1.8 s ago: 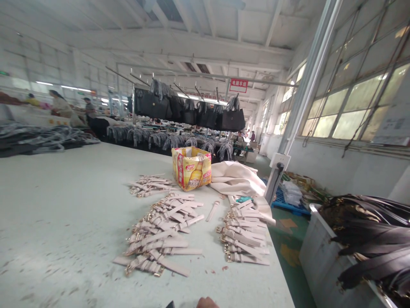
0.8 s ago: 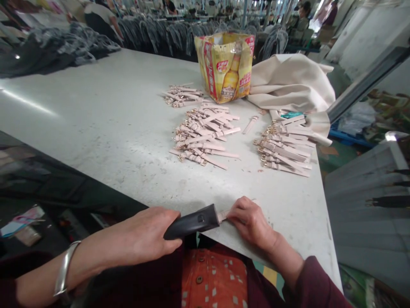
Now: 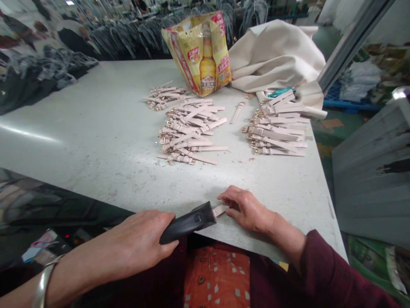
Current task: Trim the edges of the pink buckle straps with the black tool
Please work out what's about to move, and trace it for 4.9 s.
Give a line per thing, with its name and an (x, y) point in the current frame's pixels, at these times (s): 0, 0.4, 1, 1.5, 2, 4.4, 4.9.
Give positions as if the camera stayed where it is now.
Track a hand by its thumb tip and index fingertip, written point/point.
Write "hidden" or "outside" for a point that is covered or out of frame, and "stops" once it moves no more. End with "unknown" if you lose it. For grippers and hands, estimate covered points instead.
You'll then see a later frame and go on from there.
black electric trimmer: (189, 222) (187, 223) (192, 209) (198, 207) (188, 218) hidden hidden
pink buckle strap: (197, 157) (197, 157) (197, 157) (197, 157) (197, 157) (197, 157) (201, 175)
left hand: (176, 243)/(170, 247) (174, 243)/(171, 244) (181, 228)/(176, 231) (186, 226)/(182, 229) (174, 237)/(172, 239) unknown
right hand: (228, 212)/(217, 205) (229, 212)/(217, 200) (229, 211)/(218, 193) (230, 211)/(219, 198) (228, 211)/(226, 208) (222, 168)/(221, 159) unknown

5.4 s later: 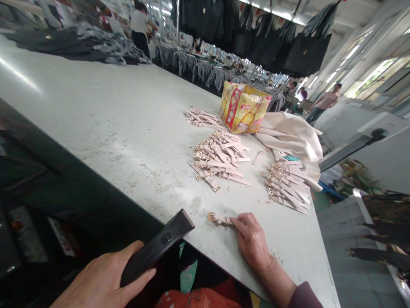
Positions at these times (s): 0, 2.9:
black electric trimmer: (158, 246) (224, 227)
pink buckle strap: (224, 221) (245, 232)
left hand: (150, 265)/(143, 272) (213, 238)/(210, 233)
right hand: (241, 225)/(229, 220) (238, 239)/(236, 207)

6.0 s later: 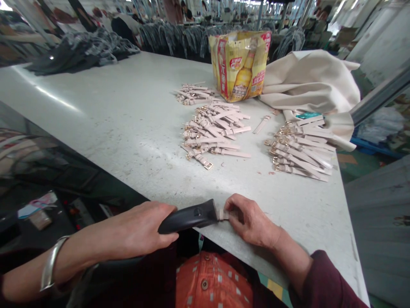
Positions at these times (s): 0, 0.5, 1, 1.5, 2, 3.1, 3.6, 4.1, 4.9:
black electric trimmer: hidden (202, 215) (198, 214) (191, 211) (212, 203) (201, 199) (182, 202) (158, 205) (172, 214)
pink buckle strap: (224, 215) (230, 214) (230, 215) (228, 212) (235, 210) (229, 207) (261, 174) (286, 181) (286, 181)
pink buckle strap: (199, 157) (199, 157) (199, 157) (199, 157) (199, 157) (199, 157) (199, 157) (201, 160) (220, 199)
right hand: (236, 221)/(228, 215) (232, 220)/(230, 216) (233, 222)/(232, 215) (239, 222)/(230, 213) (238, 218)/(235, 215) (230, 212)/(231, 206) (268, 179)/(267, 177) (205, 166)/(203, 163) (229, 202)/(227, 205)

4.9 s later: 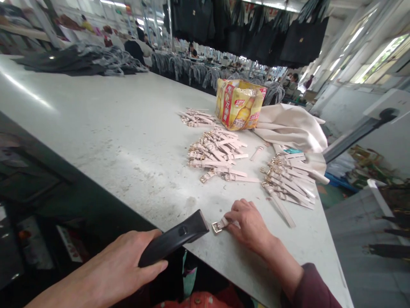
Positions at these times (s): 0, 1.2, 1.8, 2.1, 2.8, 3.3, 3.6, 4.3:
black electric trimmer: (175, 238) (197, 221) (200, 218) (199, 219) (199, 221) (203, 210) (203, 217) (216, 224)
pink buckle strap: (225, 222) (227, 223) (230, 225) (231, 229) (233, 228) (230, 226) (234, 228) (242, 232)
left hand: (164, 259)/(164, 260) (183, 236)/(178, 240) (188, 232)/(182, 234) (184, 232)/(180, 236) (186, 234)/(181, 235) (196, 224)/(185, 227) (192, 230)/(185, 233) (204, 231)/(196, 231)
right hand: (231, 226)/(230, 229) (229, 221)/(231, 232) (235, 233)/(228, 216) (232, 237)/(224, 215) (238, 236)/(234, 232) (239, 236)/(234, 230) (239, 237)/(233, 230) (236, 238)/(237, 232)

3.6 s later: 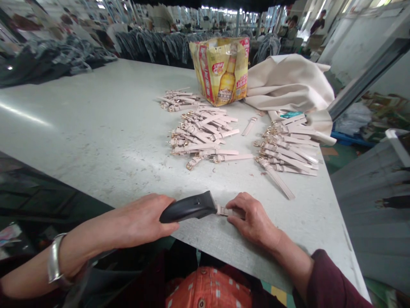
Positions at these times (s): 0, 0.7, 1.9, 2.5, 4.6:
black electric trimmer: (189, 207) (203, 211) (211, 204) (196, 199) hidden
pink buckle strap: (225, 211) (233, 214) (236, 208) (228, 210) hidden
pink buckle strap: (233, 157) (233, 157) (233, 157) (233, 157) (219, 202)
left hand: (175, 223)/(171, 225) (187, 222)/(182, 223) (199, 217)/(192, 217) (182, 216)/(175, 211) unknown
right hand: (233, 218)/(226, 212) (230, 219)/(229, 214) (235, 215)/(230, 213) (234, 216)/(229, 213) (218, 203)/(214, 206)

